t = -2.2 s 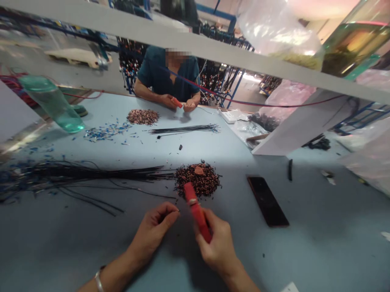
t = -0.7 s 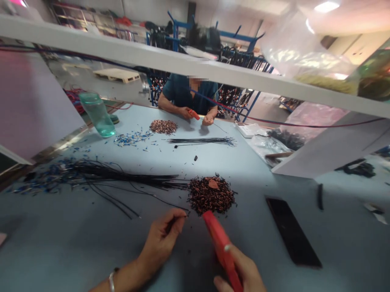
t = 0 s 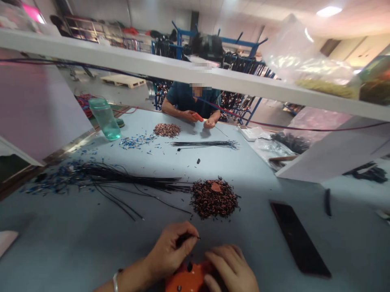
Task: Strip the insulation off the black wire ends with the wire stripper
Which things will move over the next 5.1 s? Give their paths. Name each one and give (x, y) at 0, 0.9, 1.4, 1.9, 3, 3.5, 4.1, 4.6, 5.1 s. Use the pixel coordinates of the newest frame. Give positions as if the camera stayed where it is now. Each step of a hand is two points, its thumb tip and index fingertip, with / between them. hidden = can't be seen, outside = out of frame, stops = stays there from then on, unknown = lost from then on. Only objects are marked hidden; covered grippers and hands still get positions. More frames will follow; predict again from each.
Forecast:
red and orange wire stripper: (194, 280) (195, 278) (195, 278) (195, 278) (195, 278) (195, 285) (224, 232) (209, 241) (210, 246)
thin black wire: (198, 237) (202, 234) (203, 235) (186, 235) (187, 211) (188, 211) (187, 210) (189, 218) (190, 220)
left hand: (196, 238)/(197, 247) (197, 234)/(203, 240) (197, 235)/(203, 238) (188, 216)/(188, 223) (187, 213)/(184, 218) (187, 213)/(185, 217) (186, 211)/(183, 216) (189, 222)/(187, 228) (188, 222)/(188, 229)
right hand: (206, 273)/(203, 256) (210, 237)/(206, 244) (211, 236)/(208, 242) (206, 252)/(194, 241) (204, 263)/(202, 252) (195, 282)/(199, 270) (228, 253)/(214, 226) (212, 275)/(196, 255) (209, 285)/(192, 251)

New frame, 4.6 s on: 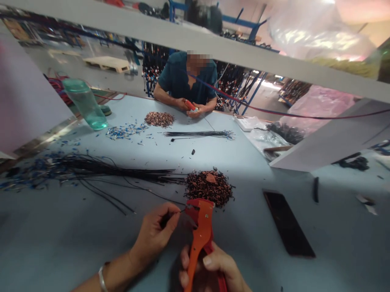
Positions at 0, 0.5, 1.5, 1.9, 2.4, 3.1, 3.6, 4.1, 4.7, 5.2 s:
red and orange wire stripper: (202, 234) (203, 240) (197, 256) (196, 251) (197, 246) (200, 246) (206, 240) (204, 236) (192, 237) (195, 230)
left hand: (182, 216)/(180, 221) (181, 215)/(181, 222) (184, 216)/(180, 224) (183, 219)/(180, 222) (181, 220)/(183, 224) (185, 220)/(185, 226) (186, 218)/(182, 227) (185, 215)/(185, 210) (184, 216)/(191, 212) (180, 209)/(183, 207)
right hand: (205, 267)/(189, 248) (202, 278)/(185, 244) (206, 255)/(200, 228) (206, 253)/(199, 228) (207, 253)/(200, 226) (209, 252)/(200, 232) (207, 256)/(201, 246) (207, 265)/(189, 245) (207, 278)/(176, 244) (206, 280)/(180, 257)

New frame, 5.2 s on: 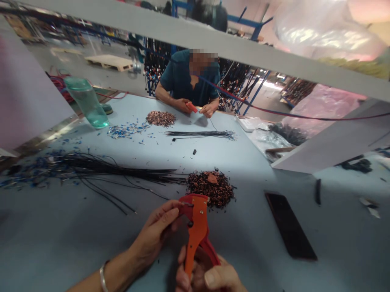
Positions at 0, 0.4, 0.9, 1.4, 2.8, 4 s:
red and orange wire stripper: (197, 231) (208, 225) (201, 228) (204, 231) (206, 232) (202, 233)
right hand: (208, 283)/(182, 258) (205, 261)/(196, 250) (204, 277)/(187, 247) (214, 283)/(191, 254) (219, 278)/(200, 259) (199, 270)/(196, 261)

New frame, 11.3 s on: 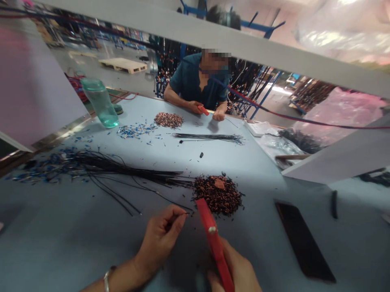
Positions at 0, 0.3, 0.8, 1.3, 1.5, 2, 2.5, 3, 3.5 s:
red and orange wire stripper: hidden (197, 251) (197, 250) (201, 243) (202, 243) (202, 241) (223, 228) (207, 236) (206, 238)
thin black wire: (188, 213) hidden hidden hidden hidden hidden (190, 213) (186, 206) (186, 209)
left hand: (186, 215)/(187, 222) (191, 220)/(187, 222) (196, 228)/(192, 228) (200, 244)/(202, 237) (203, 242)/(206, 236) (206, 242)/(206, 239) (188, 215)/(189, 219) (182, 209)/(185, 211) (184, 212)/(187, 217)

